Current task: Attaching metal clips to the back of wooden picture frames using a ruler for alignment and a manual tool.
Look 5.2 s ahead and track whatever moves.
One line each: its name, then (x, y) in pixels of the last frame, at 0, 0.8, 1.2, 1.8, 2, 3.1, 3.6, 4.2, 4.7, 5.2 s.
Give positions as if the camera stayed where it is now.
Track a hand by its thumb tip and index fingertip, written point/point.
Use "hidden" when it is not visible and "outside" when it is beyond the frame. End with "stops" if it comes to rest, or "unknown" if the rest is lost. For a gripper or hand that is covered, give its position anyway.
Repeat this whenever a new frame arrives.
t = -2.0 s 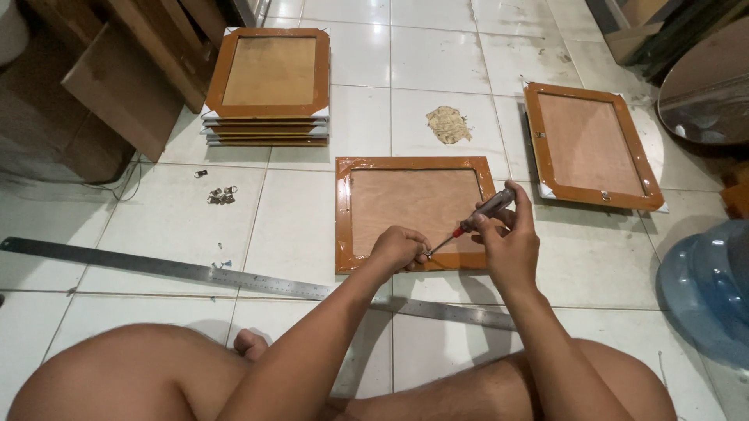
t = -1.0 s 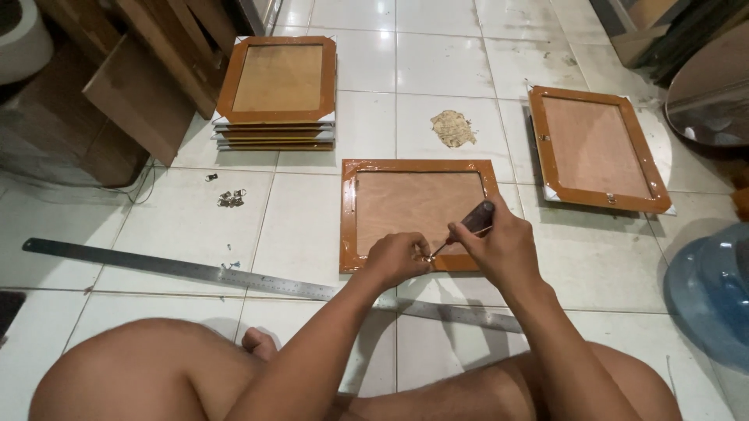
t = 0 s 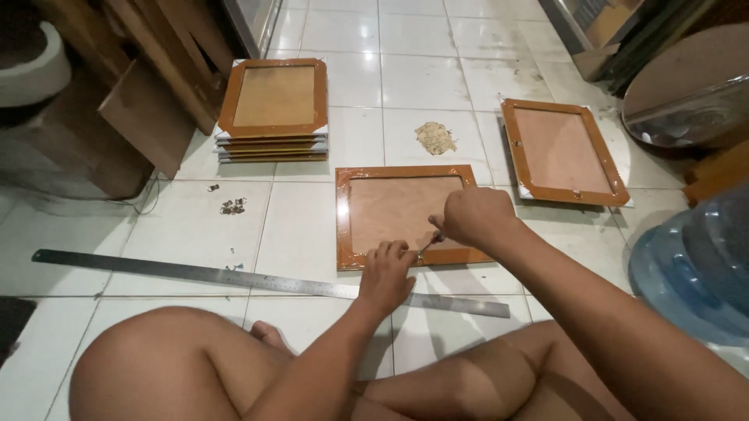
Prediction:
left hand: (411, 279)/(414, 259) (414, 294)/(420, 262) (413, 295)/(420, 263) (412, 296)/(419, 262) (414, 297)/(420, 263) stops
right hand: (436, 217)/(463, 221) (434, 231)/(446, 219) (443, 225)/(423, 231) (439, 219)/(466, 216) (448, 220)/(430, 231) (427, 222)/(440, 233) (455, 226)/(428, 233) (439, 216)/(447, 210) (432, 227)/(434, 227) (451, 225)/(436, 235)

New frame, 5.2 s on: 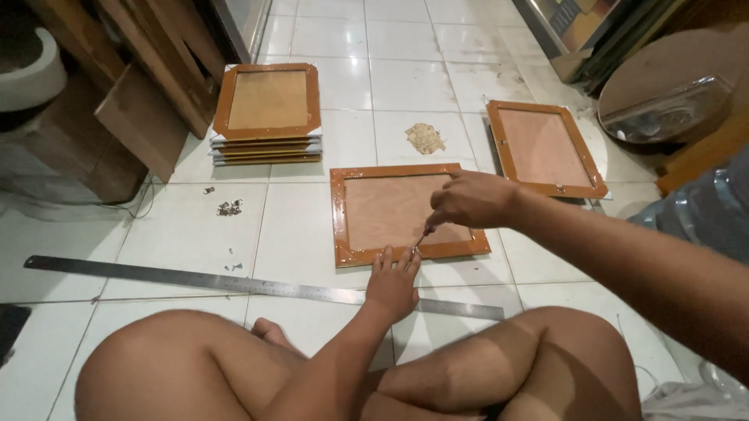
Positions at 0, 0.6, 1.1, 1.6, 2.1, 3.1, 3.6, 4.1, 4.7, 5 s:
screwdriver with dark handle and red collar: (429, 227) (444, 229) (429, 230) (425, 224) stops
right hand: (445, 217)/(431, 227) (450, 218)/(469, 228) (431, 226)/(427, 224) (418, 210)/(433, 202) (437, 234)/(426, 239) (418, 230)/(422, 228) (423, 227)/(414, 216) (422, 226)/(424, 224) (445, 220)/(427, 236) (420, 221)/(416, 222)

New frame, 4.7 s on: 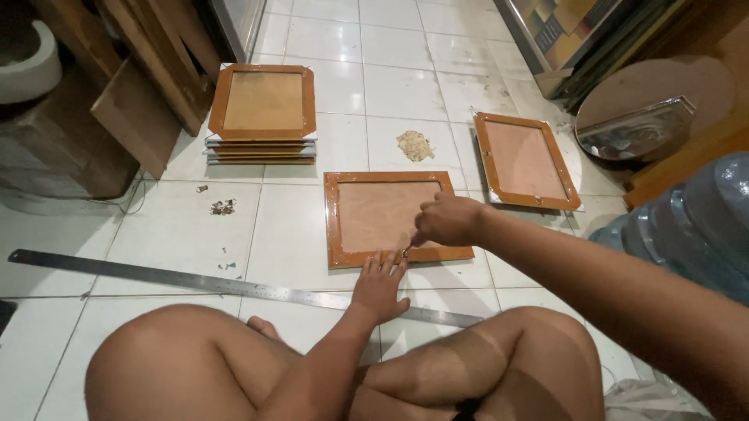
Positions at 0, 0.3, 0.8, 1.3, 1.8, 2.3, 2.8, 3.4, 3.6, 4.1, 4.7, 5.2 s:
right hand: (434, 230)/(417, 244) (411, 229)/(406, 230) (415, 236)/(407, 222) (406, 235)/(400, 231) (426, 231)/(410, 237) (406, 219)/(406, 224) (428, 237)/(418, 246) (414, 229)/(424, 242) (431, 240)/(421, 241) (417, 222)/(416, 228) (416, 237)/(411, 242) (416, 233)/(418, 237)

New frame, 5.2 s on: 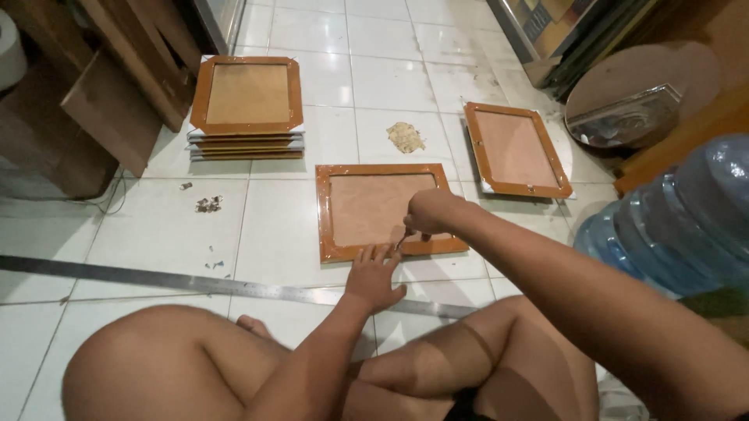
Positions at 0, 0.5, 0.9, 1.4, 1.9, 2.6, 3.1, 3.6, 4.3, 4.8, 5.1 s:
right hand: (408, 226)/(410, 231) (407, 227)/(407, 225) (412, 215)/(413, 207) (407, 218)/(413, 223) (427, 231)/(412, 227) (407, 219)/(426, 231) (432, 229)/(408, 240) (405, 229)/(423, 211) (409, 218)/(419, 235) (424, 232)/(410, 240) (405, 222)/(423, 232)

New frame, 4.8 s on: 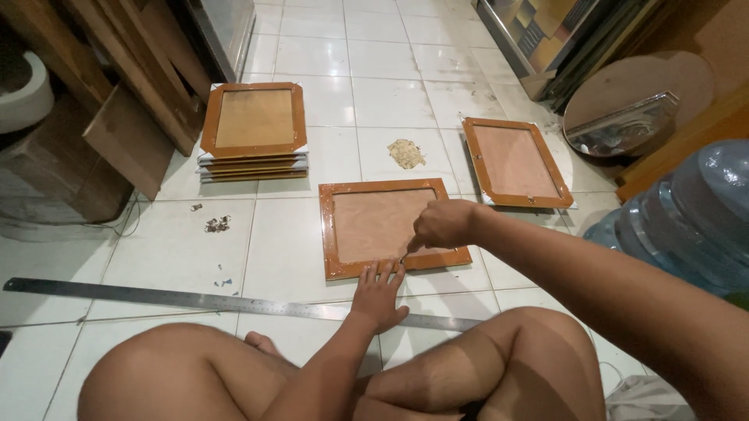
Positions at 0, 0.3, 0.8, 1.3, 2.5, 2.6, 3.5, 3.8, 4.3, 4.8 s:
right hand: (426, 244)/(413, 252) (407, 235)/(425, 244) (431, 239)/(415, 249) (415, 242)/(424, 231) (434, 236)/(406, 229) (427, 238)/(410, 246) (425, 239)/(410, 244) (407, 239)/(404, 237) (435, 236)/(419, 226) (414, 233)/(419, 239)

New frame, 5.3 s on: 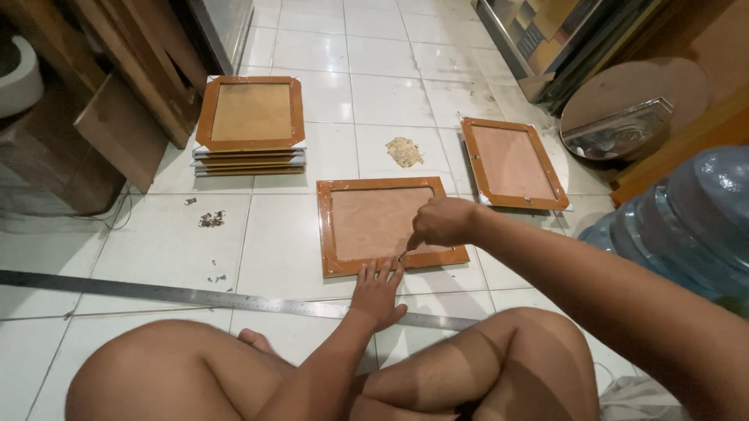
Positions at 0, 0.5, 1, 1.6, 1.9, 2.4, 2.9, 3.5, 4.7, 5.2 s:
right hand: (423, 240)/(412, 245) (405, 223)/(422, 228) (425, 240)/(412, 247) (406, 226)/(419, 230) (420, 239)/(408, 242) (403, 226)/(421, 230) (425, 243)/(413, 243) (438, 230)/(417, 237) (423, 247)/(416, 254) (412, 243)/(413, 242)

